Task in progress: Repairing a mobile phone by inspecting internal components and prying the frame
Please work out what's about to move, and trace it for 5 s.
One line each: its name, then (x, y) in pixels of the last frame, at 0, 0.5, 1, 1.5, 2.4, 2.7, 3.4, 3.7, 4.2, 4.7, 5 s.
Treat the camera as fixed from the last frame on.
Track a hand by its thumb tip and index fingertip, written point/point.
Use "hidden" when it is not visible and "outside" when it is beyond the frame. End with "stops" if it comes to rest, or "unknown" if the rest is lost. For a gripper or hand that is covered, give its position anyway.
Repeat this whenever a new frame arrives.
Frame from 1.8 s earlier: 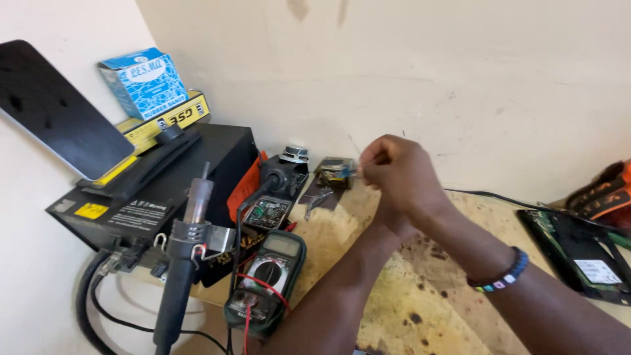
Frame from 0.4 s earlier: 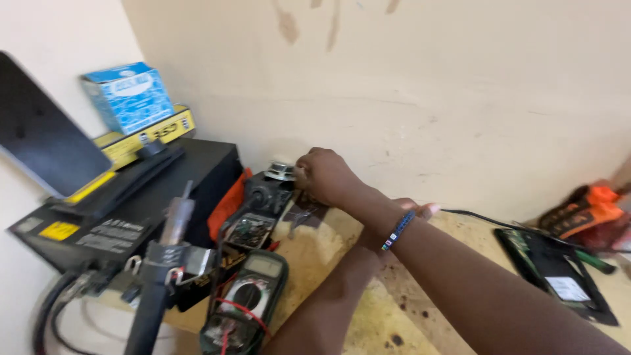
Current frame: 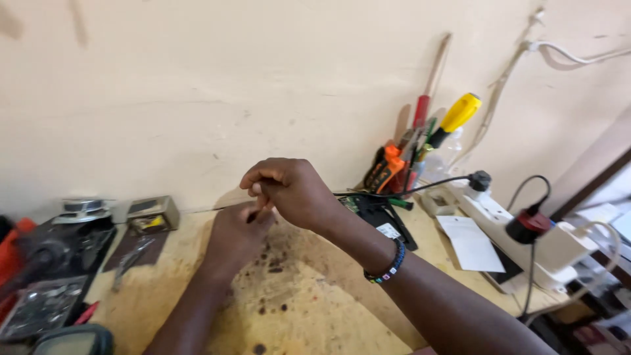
small white plastic pouch: (470, 244) (470, 244) (500, 276) (334, 219) (287, 223) (283, 223) (286, 244) (286, 243) (291, 221) (288, 226) (291, 227)
small flex cable strip: hidden hidden hidden (335, 197) (294, 204) hidden hidden hidden hidden hidden hidden
left hand: (275, 215)/(264, 230) (281, 197)/(282, 230) (290, 203)/(277, 236) (269, 183)/(290, 202) (273, 208)/(277, 203) (278, 207)/(283, 204) (283, 207)/(284, 209) (283, 205)/(285, 209) (284, 204)/(288, 206) stops
right hand: (256, 185)/(246, 189) (459, 198)/(452, 198) (466, 254)/(495, 253) (341, 186)/(335, 194) (306, 187)/(308, 188) (285, 212)/(288, 207) (280, 217)/(289, 217) (291, 210)/(295, 214) (287, 215)/(290, 219) (287, 212)/(286, 215) (286, 209)/(288, 214)

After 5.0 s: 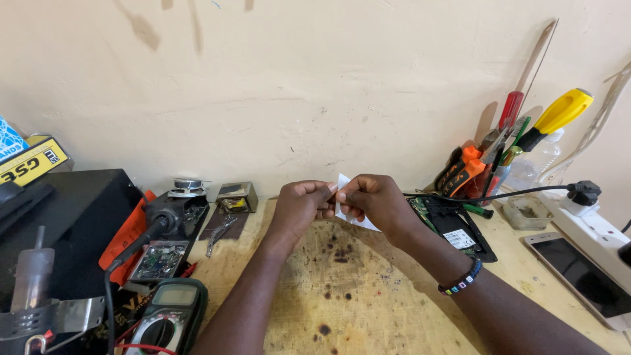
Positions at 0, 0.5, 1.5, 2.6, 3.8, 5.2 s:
small white plastic pouch: (349, 204) (349, 201) (343, 193) (342, 175) (320, 184) (316, 177)
small flex cable strip: hidden hidden hidden (335, 180) (317, 197) (310, 194)
left hand: (333, 186)/(338, 189) (332, 184)/(336, 186) (343, 188)/(337, 189) (334, 194)/(335, 168) (280, 155)/(318, 159) (284, 144)/(320, 151)
right hand: (339, 193)/(339, 199) (337, 195)/(340, 196) (343, 189)/(346, 198) (345, 195)/(349, 201) (342, 190)/(358, 179) (331, 193)/(326, 191)

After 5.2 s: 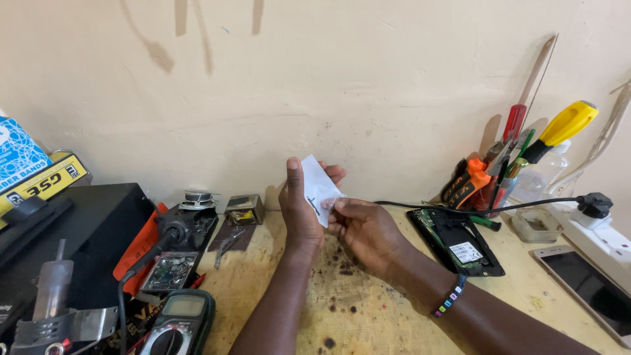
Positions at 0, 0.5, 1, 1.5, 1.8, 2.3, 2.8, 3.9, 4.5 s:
small white plastic pouch: (319, 189) (325, 191) (315, 190) (309, 188) (320, 187) (319, 192) (315, 192) (314, 204) (339, 182)
small flex cable strip: (314, 206) (313, 206) (312, 206) (307, 204) (317, 204) (322, 211) hidden (333, 235) (333, 235)
left hand: (288, 158)/(323, 164) (325, 165)/(334, 165) (286, 160)/(324, 169) (277, 162)/(319, 169) (293, 160)/(332, 170) (285, 161)/(329, 168) (279, 161)/(321, 169) (285, 172)/(316, 180) (352, 187)/(346, 195)
right hand: (335, 204)/(330, 203) (335, 207)/(332, 207) (332, 210)/(331, 210) (330, 216)/(326, 206) (329, 205)/(334, 209) (331, 206)/(332, 205) (323, 234)/(325, 214) (338, 220)/(342, 206) (359, 191)/(366, 184)

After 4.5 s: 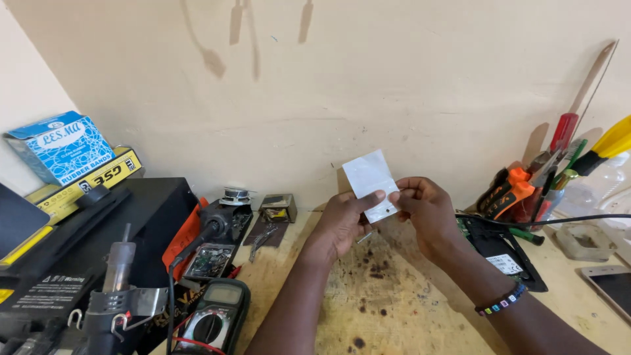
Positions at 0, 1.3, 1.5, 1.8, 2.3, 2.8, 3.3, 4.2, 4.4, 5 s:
small white plastic pouch: (372, 184) (380, 184) (377, 185) (376, 188) (332, 204) (285, 244) (290, 247) stops
opened phone with exposed circuit board: (495, 254) (495, 254) (495, 254) (495, 254) (495, 254) (495, 254) (495, 254) (495, 254) (495, 254) (481, 240)
black plastic phone midframe: (501, 253) (501, 253) (501, 253) (501, 253) (501, 253) (501, 253) (491, 244) (547, 262) (553, 265) hidden
left hand: (385, 190)/(378, 198) (363, 183)/(367, 196) (362, 187)/(362, 196) (362, 185)/(359, 186) (416, 197)/(400, 214) (352, 156)/(344, 186) (346, 190)/(346, 205) (355, 195)/(345, 223) (356, 197)/(349, 223) (353, 195)/(352, 209)
right hand: (392, 194)/(398, 187) (390, 201)/(388, 201) (391, 201)/(386, 202) (389, 198)/(385, 200) (358, 221)/(354, 216) (321, 257)/(312, 267) (475, 231)/(501, 237) (542, 294)/(559, 273) (548, 291)/(572, 277) (461, 262)/(492, 245)

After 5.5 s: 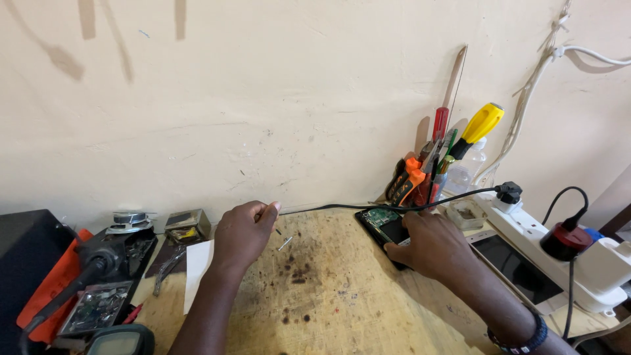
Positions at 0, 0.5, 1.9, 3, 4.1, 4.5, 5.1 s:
opened phone with exposed circuit board: (387, 230) (386, 230) (295, 218) (280, 216) (289, 219) (294, 221) (301, 224)
left hand: (273, 204)/(275, 218) (293, 205)/(295, 221) (302, 211)/(288, 165) (295, 206)/(285, 172) (297, 210)/(288, 176) (304, 210)/(298, 177) (310, 212)/(304, 180)
right hand: (382, 246)/(406, 232) (391, 256)/(409, 240) (310, 225)/(314, 214) (319, 154)/(310, 154) (349, 224)/(334, 214) (329, 235)/(318, 217) (336, 231)/(326, 214)

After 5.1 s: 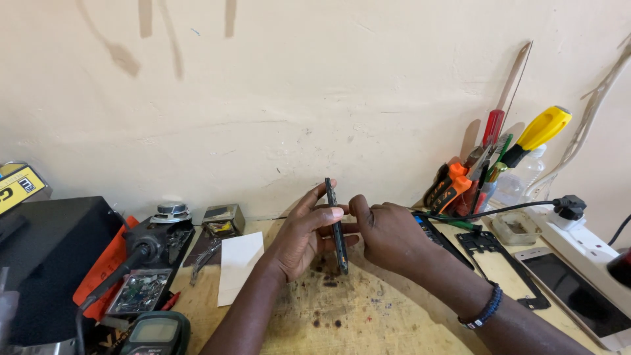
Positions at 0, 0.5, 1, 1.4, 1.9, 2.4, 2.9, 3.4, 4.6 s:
opened phone with exposed circuit board: (336, 225) (345, 225) (356, 230) (356, 230) (355, 229) (356, 229) stops
thin metal needle tool: hidden (370, 186) (379, 188) (382, 188) (381, 190) (381, 190) (380, 190) (365, 198) (362, 198)
left hand: (344, 212)/(338, 179) (352, 219)/(338, 176) (364, 227)/(346, 174) (367, 229)/(345, 173) (364, 226)/(341, 172) (364, 224)/(341, 171) (367, 223)/(343, 173) stops
right hand: (368, 233)/(359, 216) (372, 189)/(377, 183) (372, 187)/(380, 182) (373, 189)/(379, 185) (373, 190)/(381, 184) (373, 188)/(380, 183) (370, 190)/(377, 186) stops

